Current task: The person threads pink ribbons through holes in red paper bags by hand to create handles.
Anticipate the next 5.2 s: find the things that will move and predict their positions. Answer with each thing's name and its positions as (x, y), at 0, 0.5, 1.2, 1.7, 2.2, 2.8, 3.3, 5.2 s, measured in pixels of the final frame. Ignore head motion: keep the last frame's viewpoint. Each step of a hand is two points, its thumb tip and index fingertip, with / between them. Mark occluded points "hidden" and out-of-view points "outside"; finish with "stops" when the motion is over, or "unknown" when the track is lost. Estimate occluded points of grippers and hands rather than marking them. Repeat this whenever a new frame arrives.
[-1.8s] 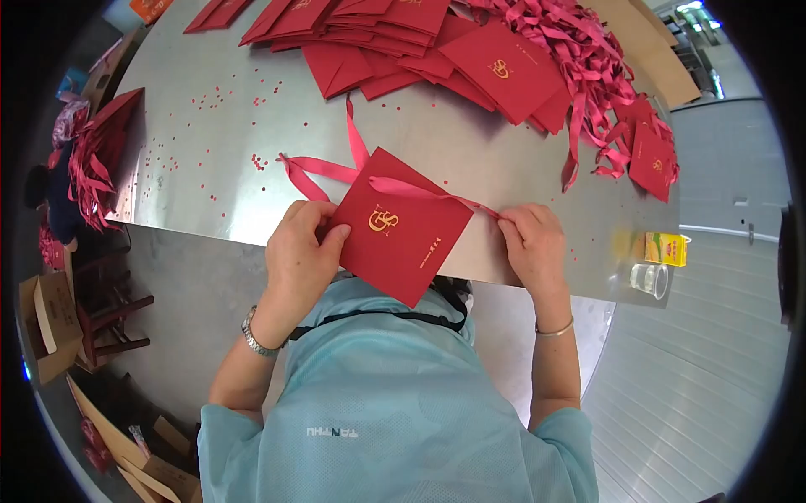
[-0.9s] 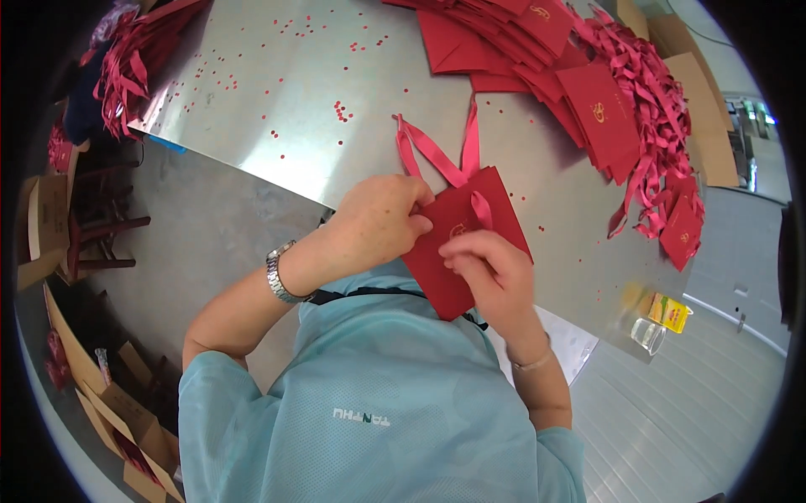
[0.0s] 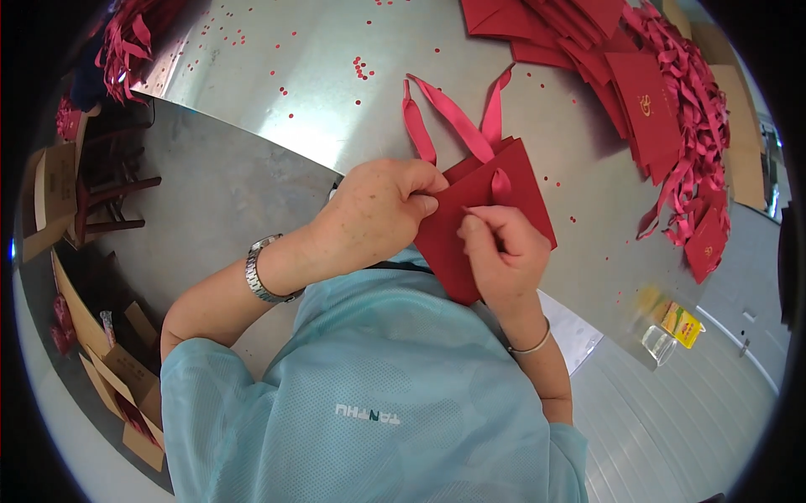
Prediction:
red paper bag with gold logo: (484, 219) (479, 216) (478, 216) (476, 218) (476, 214) (479, 200) (490, 205) (465, 227)
pink ribbon: (501, 190) (497, 189) (496, 188) (495, 186) (492, 178) (500, 175) (494, 190) (448, 209)
left hand: (422, 202)/(429, 191) (417, 208)/(424, 197) (418, 208)/(425, 199) (420, 205)/(422, 198) (422, 202)/(428, 193) (417, 195)/(436, 192) (418, 211)/(418, 208) (390, 198)/(410, 191)
right hand: (466, 219)/(471, 220) (451, 219)/(461, 224) (447, 222)/(456, 226) (445, 217)/(453, 221) (447, 211)/(456, 222) (443, 209)/(461, 220) (427, 223)/(456, 233) (462, 202)/(486, 196)

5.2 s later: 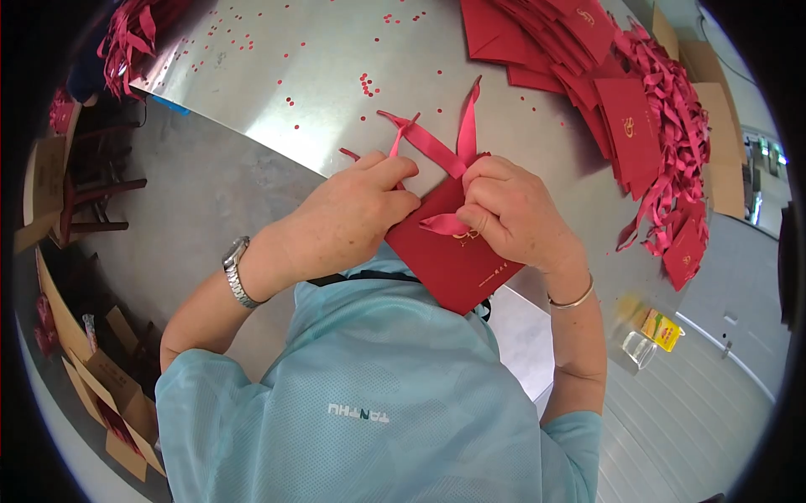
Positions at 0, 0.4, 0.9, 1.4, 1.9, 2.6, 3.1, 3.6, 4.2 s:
red paper bag with gold logo: (458, 241) (446, 243) (444, 239) (445, 240) (449, 235) (458, 241) (477, 254) (473, 259) (465, 256)
pink ribbon: (443, 225) (438, 216) (434, 211) (434, 216) (443, 197) (460, 176) (484, 203) (483, 219) (465, 217)
left hand: (388, 212)/(408, 206) (375, 199)/(384, 197) (365, 187)/(384, 170) (342, 182)/(349, 171) (367, 172)/(394, 147) (447, 180)/(435, 175) (476, 210)/(469, 202) (467, 212)/(471, 206) (383, 189)/(400, 181)
right hand: (457, 219)/(478, 213) (429, 229)/(459, 191) (442, 223)/(464, 207) (443, 227)/(462, 213) (487, 194)/(493, 158) (482, 182)/(480, 166) (498, 162)/(501, 170) (514, 146)/(511, 155) (504, 221)/(505, 196)

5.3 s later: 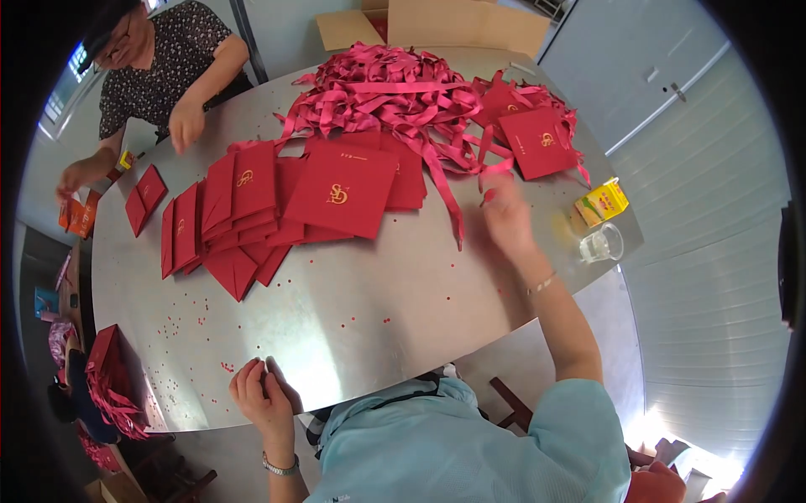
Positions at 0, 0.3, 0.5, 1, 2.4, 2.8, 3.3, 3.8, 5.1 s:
red paper bag with gold logo: (343, 189) (343, 189) (350, 188) (330, 228) (340, 390) (339, 392) (342, 390) (337, 393) (330, 396)
pink ribbon: (442, 186) (447, 178) (451, 203) (469, 230) (381, 342) (366, 348) (356, 348) (355, 350) (325, 368)
left hand: (266, 376)/(261, 364) (312, 322)/(311, 302) (361, 255)/(351, 212) (274, 244)/(291, 238) (322, 365)/(326, 354) (326, 367)/(333, 355) (326, 364)/(330, 351) (315, 361)/(320, 347) (259, 362)/(262, 358)
right hand: (500, 202)/(496, 185) (467, 245)/(460, 241) (459, 270)/(455, 270) (448, 280)/(445, 279) (342, 363)/(333, 358) (340, 352)/(332, 350) (334, 352)/(327, 351) (332, 356)/(314, 341) (340, 368)/(323, 357)

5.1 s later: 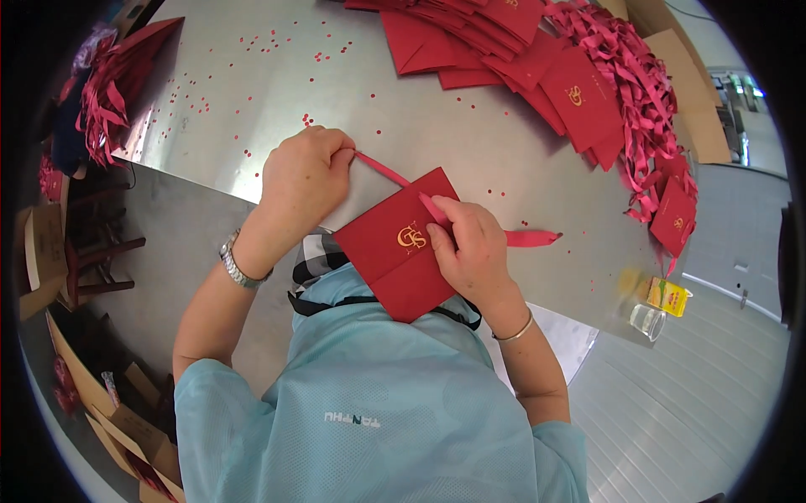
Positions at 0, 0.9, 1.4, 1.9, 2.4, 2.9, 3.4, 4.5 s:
red paper bag with gold logo: (405, 246) (425, 241) (428, 246) (429, 257) (426, 252) (424, 255) stops
pink ribbon: (441, 214) (490, 218) (467, 240) (457, 211) (460, 214) (452, 206) (456, 211) (446, 203)
left hand: (344, 150)/(346, 149) (364, 225)/(357, 209) (373, 228)/(369, 214) (381, 230)/(386, 223) (379, 232)/(389, 226) (379, 237)/(389, 229) stops
right hand: (435, 224)/(438, 200) (571, 278)/(572, 272) (465, 350)/(461, 335) (433, 242)/(426, 237) (409, 244)/(415, 246) (404, 241)/(414, 251) (406, 247)/(416, 252) (402, 239)/(410, 247)

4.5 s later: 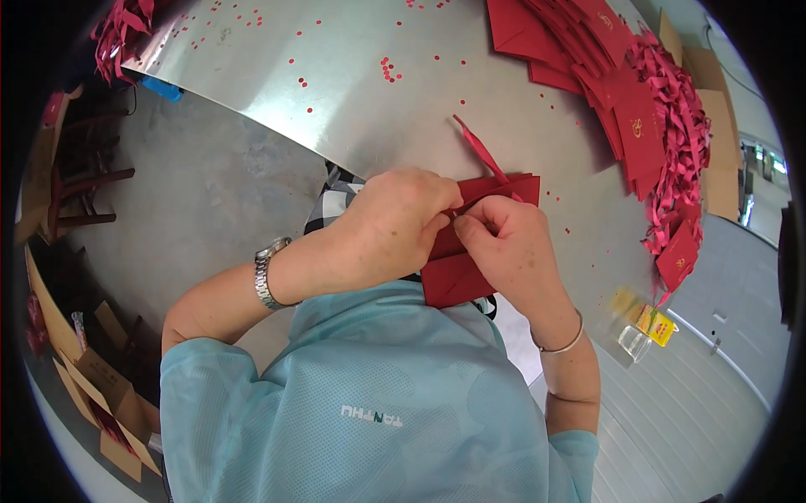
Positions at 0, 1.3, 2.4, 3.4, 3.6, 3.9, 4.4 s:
red paper bag with gold logo: (476, 241) (486, 244) (478, 238) (494, 236) (480, 239) stops
pink ribbon: (514, 196) (490, 231) (496, 211) (502, 204) (494, 209) (493, 194) (499, 193)
left hand: (437, 218)/(448, 208) (448, 199)/(450, 200) (472, 185)/(473, 175) (463, 168)/(489, 161) (442, 140)/(469, 142) (470, 118)/(479, 120) (467, 183)/(476, 172)
right hand: (459, 221)/(463, 231) (455, 252)/(491, 222) (499, 260)/(525, 231) (521, 234)/(532, 219) (479, 249)/(489, 227) (475, 250)/(485, 224) (472, 247)/(482, 222)

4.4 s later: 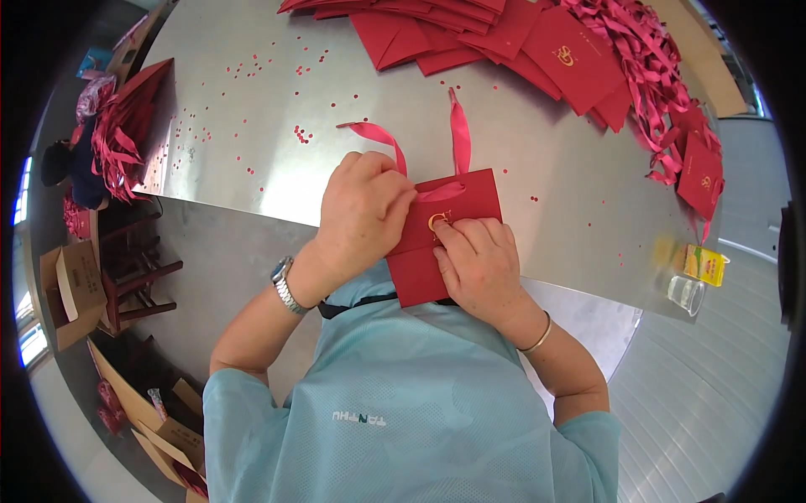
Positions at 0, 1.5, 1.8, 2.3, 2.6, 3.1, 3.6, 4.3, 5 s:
red paper bag with gold logo: (443, 238) (440, 237) (434, 238) (442, 232) (439, 241) (461, 177) (453, 176) (432, 230) (434, 236)
pink ribbon: (440, 192) (432, 193) (427, 195) (446, 162) (434, 165) (404, 125) (424, 91) (440, 133) (435, 136)
pink ribbon: hidden hidden hidden hidden (680, 188) (667, 170) (618, 162) (549, 162) (542, 147)
left hand: (406, 196)/(408, 183) (385, 176)/(390, 174) (400, 198)/(396, 191) (436, 186)/(428, 175) (424, 186)/(416, 176) (360, 158)/(395, 131) (422, 142)/(406, 126) (423, 194)/(440, 177) (426, 191)/(435, 181)
right hand: (442, 251)/(438, 225) (447, 251)/(423, 223) (437, 255)/(420, 229) (436, 254)/(428, 227) (457, 249)/(459, 223) (645, 189)/(644, 186) (544, 168)/(544, 160) (456, 188)/(465, 189) (455, 185)/(467, 184)

